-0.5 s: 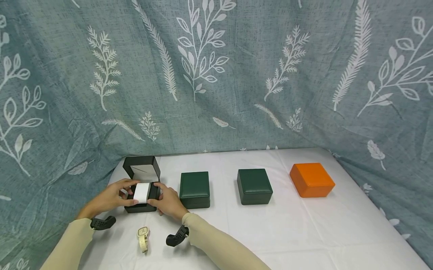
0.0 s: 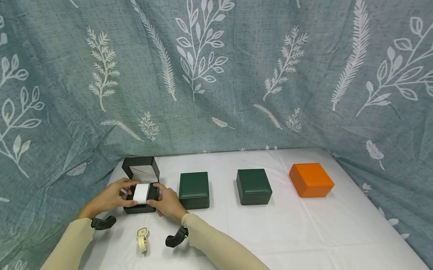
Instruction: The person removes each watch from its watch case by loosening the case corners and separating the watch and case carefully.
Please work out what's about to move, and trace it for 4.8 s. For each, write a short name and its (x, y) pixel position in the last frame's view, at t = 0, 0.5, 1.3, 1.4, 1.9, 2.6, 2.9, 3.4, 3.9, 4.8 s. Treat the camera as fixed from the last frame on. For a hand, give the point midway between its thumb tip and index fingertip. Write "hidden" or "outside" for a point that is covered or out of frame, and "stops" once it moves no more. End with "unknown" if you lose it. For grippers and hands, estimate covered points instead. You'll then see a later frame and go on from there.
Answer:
left hand: (147, 189) (148, 191) (147, 190) (147, 190) (148, 188) (160, 188) (165, 189) (173, 192) (179, 193) (187, 192)
right hand: (158, 191) (158, 192) (158, 192) (158, 192) (157, 189) (162, 189) (168, 189) (177, 190) (189, 188) (205, 188)

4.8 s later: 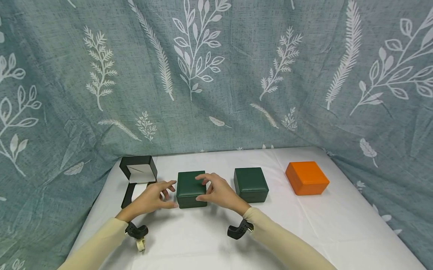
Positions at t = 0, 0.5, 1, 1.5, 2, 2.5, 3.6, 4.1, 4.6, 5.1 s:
right hand: (202, 186) (206, 186) (207, 185) (207, 184) (207, 184) (207, 184) (207, 177) (207, 174) (207, 171) (206, 169)

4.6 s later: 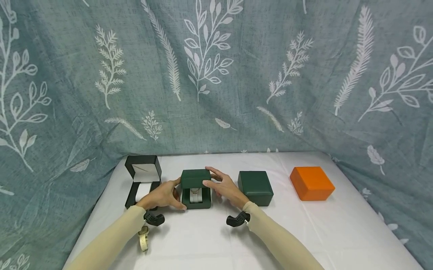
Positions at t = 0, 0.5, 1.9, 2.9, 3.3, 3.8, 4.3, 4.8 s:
right hand: (212, 173) (211, 171) (212, 161) (213, 158) (215, 159) (215, 169) (211, 179) (210, 187)

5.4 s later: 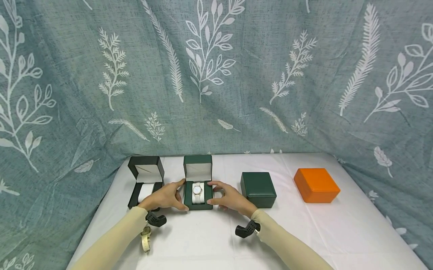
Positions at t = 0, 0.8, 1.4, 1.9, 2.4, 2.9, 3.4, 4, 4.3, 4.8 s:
left hand: (193, 191) (193, 190) (196, 189) (200, 191) stops

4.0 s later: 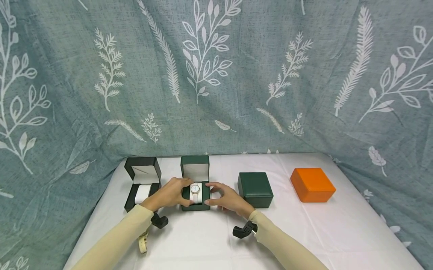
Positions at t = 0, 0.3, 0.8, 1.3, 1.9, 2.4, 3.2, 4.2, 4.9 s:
right hand: (211, 190) (211, 191) (211, 191) (211, 191) (211, 191) (210, 187) (202, 188) stops

